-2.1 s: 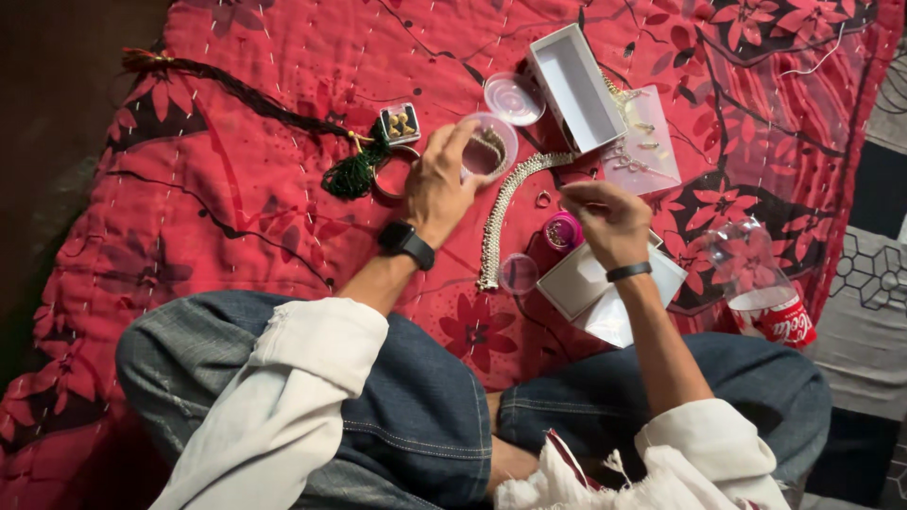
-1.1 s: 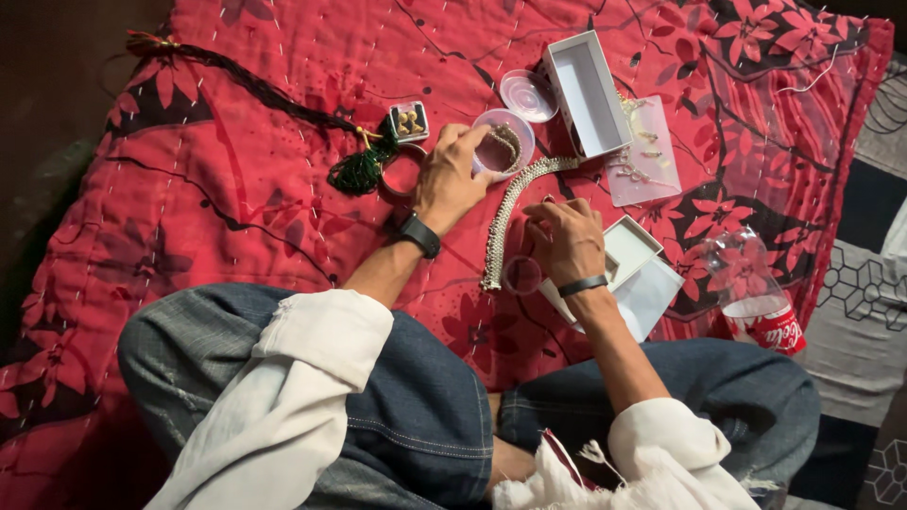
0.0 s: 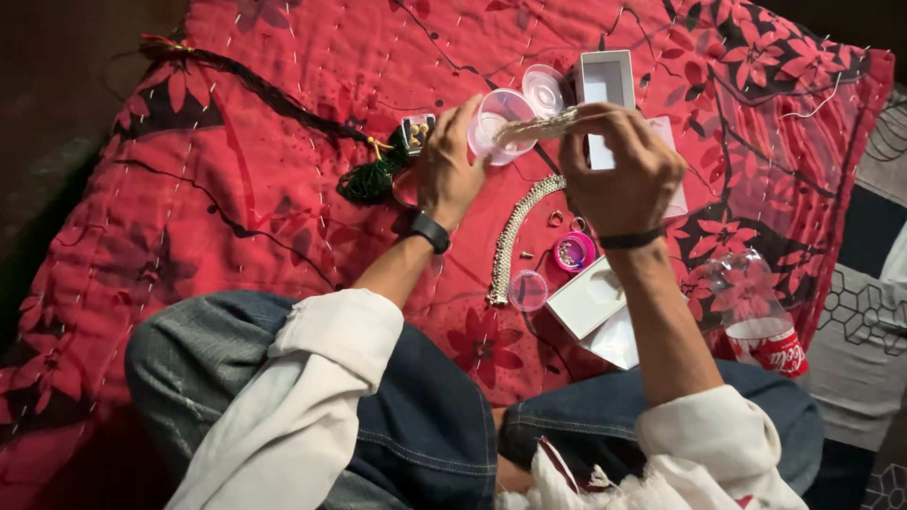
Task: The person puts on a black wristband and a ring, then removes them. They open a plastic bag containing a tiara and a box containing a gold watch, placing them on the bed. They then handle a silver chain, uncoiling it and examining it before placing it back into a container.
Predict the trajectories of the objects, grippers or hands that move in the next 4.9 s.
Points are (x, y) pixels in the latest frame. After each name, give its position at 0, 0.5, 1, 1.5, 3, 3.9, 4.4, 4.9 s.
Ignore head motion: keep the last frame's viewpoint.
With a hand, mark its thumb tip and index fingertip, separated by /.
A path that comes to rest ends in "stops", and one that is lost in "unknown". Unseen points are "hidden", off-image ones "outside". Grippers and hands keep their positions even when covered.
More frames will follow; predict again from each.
silver chain anklet: (536, 127) (563, 165) (596, 146) (563, 132) (576, 174) (575, 182) (552, 156) (527, 203)
round clear pink plastic container: (503, 126) (509, 191) stops
left hand: (497, 147)/(484, 91) (558, 177)/(558, 155) (583, 165)/(588, 124) (549, 140)/(560, 122) (559, 188)/(569, 172) (563, 186)/(579, 172) (547, 164)/(558, 153) (528, 138)/(528, 138)
right hand: (576, 126)/(579, 126) (586, 176)/(599, 173) (662, 261)/(739, 218) (838, 502)/outside (866, 460)/outside (637, 173)/(635, 128) (549, 233)/(556, 177) (622, 213)/(621, 195)

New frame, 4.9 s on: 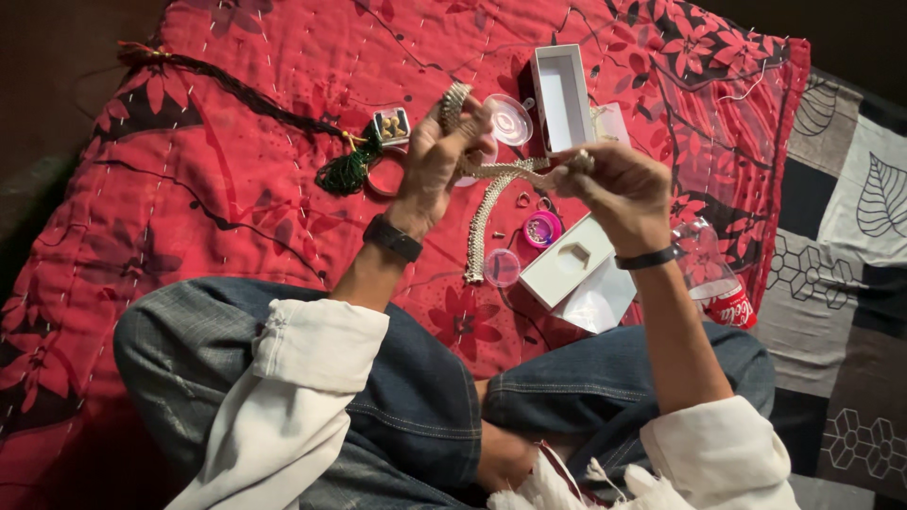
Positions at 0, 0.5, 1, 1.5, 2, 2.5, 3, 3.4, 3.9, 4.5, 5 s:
silver chain anklet: (485, 167) (530, 169) (531, 182) (524, 186) (525, 185) (523, 188) (526, 191) stops
left hand: (481, 107)/(482, 110) (552, 184)/(561, 151) (525, 161)/(539, 142) (522, 151)/(517, 158) (525, 146)/(521, 155) (525, 144)/(520, 158) (522, 149)/(520, 158) (527, 150)/(519, 161) (531, 154)/(521, 165) (531, 151)/(520, 160) (532, 156)/(516, 178)
right hand: (572, 173)/(569, 156) (570, 151)/(572, 134) (565, 155)/(560, 148) (548, 169)/(545, 160) (546, 170)/(545, 161) (546, 178)/(546, 164) (549, 181)/(549, 168) (544, 185)/(542, 171) (551, 176)/(551, 162) (550, 180)/(548, 164) (547, 184)/(545, 170)

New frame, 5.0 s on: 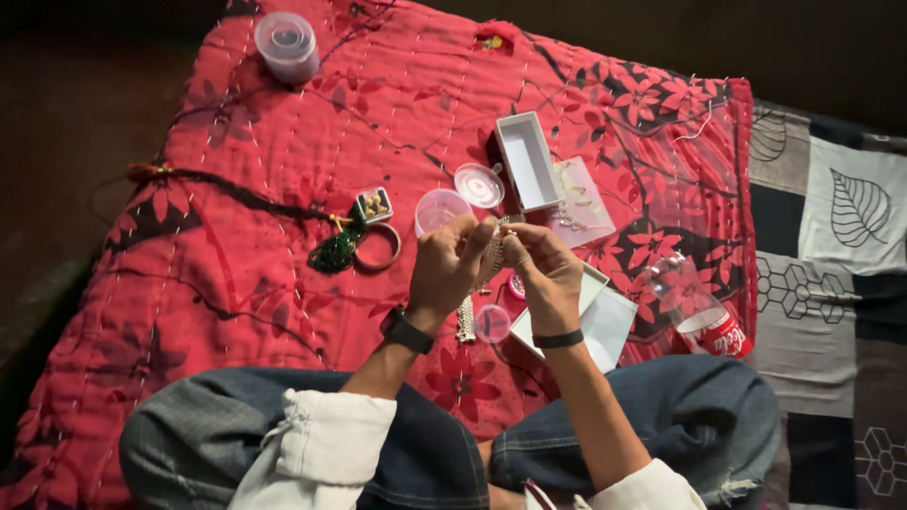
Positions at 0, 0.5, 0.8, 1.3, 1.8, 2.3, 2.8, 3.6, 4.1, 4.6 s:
silver chain anklet: (493, 255) (492, 256) (497, 262) (502, 275) (489, 269) (493, 285) (493, 285) (493, 285) (490, 272) (494, 285)
round clear pink plastic container: (442, 217) (442, 217) (442, 217) (442, 217) (442, 217) (442, 217) (442, 217) (456, 230) (432, 209) (449, 211)
round clear plastic lid: (479, 186) (479, 186) (479, 186) (479, 186) (479, 186) (479, 186) (479, 186) (479, 186) (444, 162) (451, 162)
left hand: (490, 221)/(482, 241) (491, 220)/(485, 248) (503, 234)/(490, 256) (505, 247)/(497, 242) (516, 236)/(501, 224) (515, 244)/(507, 183) (488, 257)/(478, 202) (439, 254)/(450, 203) (426, 238)/(421, 222) (455, 242)/(438, 193)
right hand: (511, 241)/(508, 229) (514, 247)/(509, 233) (518, 251)/(513, 237) (524, 249)/(521, 232) (539, 208)/(546, 158) (517, 257)/(532, 182) (502, 265)/(525, 197) (488, 275)/(491, 230) (507, 282)/(497, 233) (495, 275)/(500, 252)

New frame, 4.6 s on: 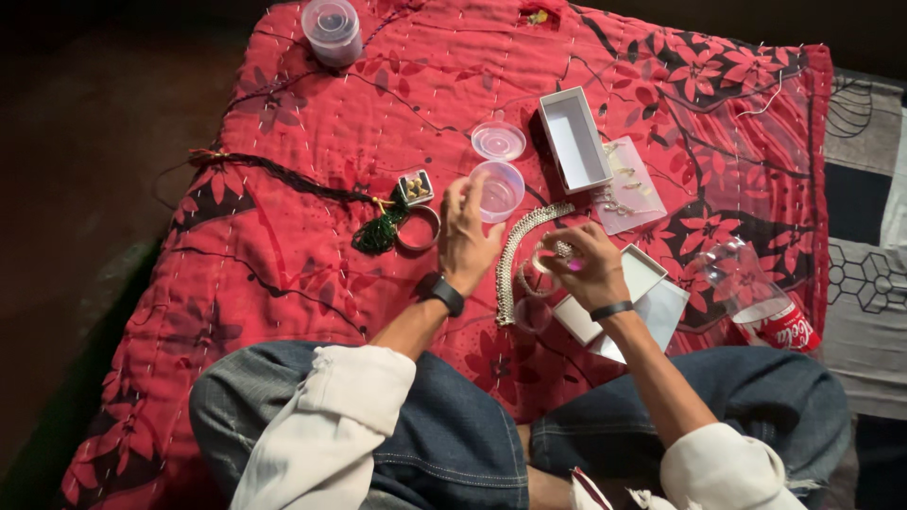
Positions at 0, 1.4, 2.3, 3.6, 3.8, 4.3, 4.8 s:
silver chain anklet: (540, 266) (537, 277) (534, 278) (522, 278) (525, 277) stops
left hand: (501, 226)/(485, 175) (559, 240)/(564, 233) (559, 240)/(563, 239) (553, 238)/(552, 247) (553, 239)/(550, 247) (557, 237)/(557, 242) (552, 233)/(555, 237)
right hand: (541, 259)/(547, 236) (586, 246)/(594, 223) (567, 250)/(578, 242) (559, 265)/(561, 275) (562, 259)/(564, 257) (573, 256)/(587, 237) (568, 258)/(574, 241)

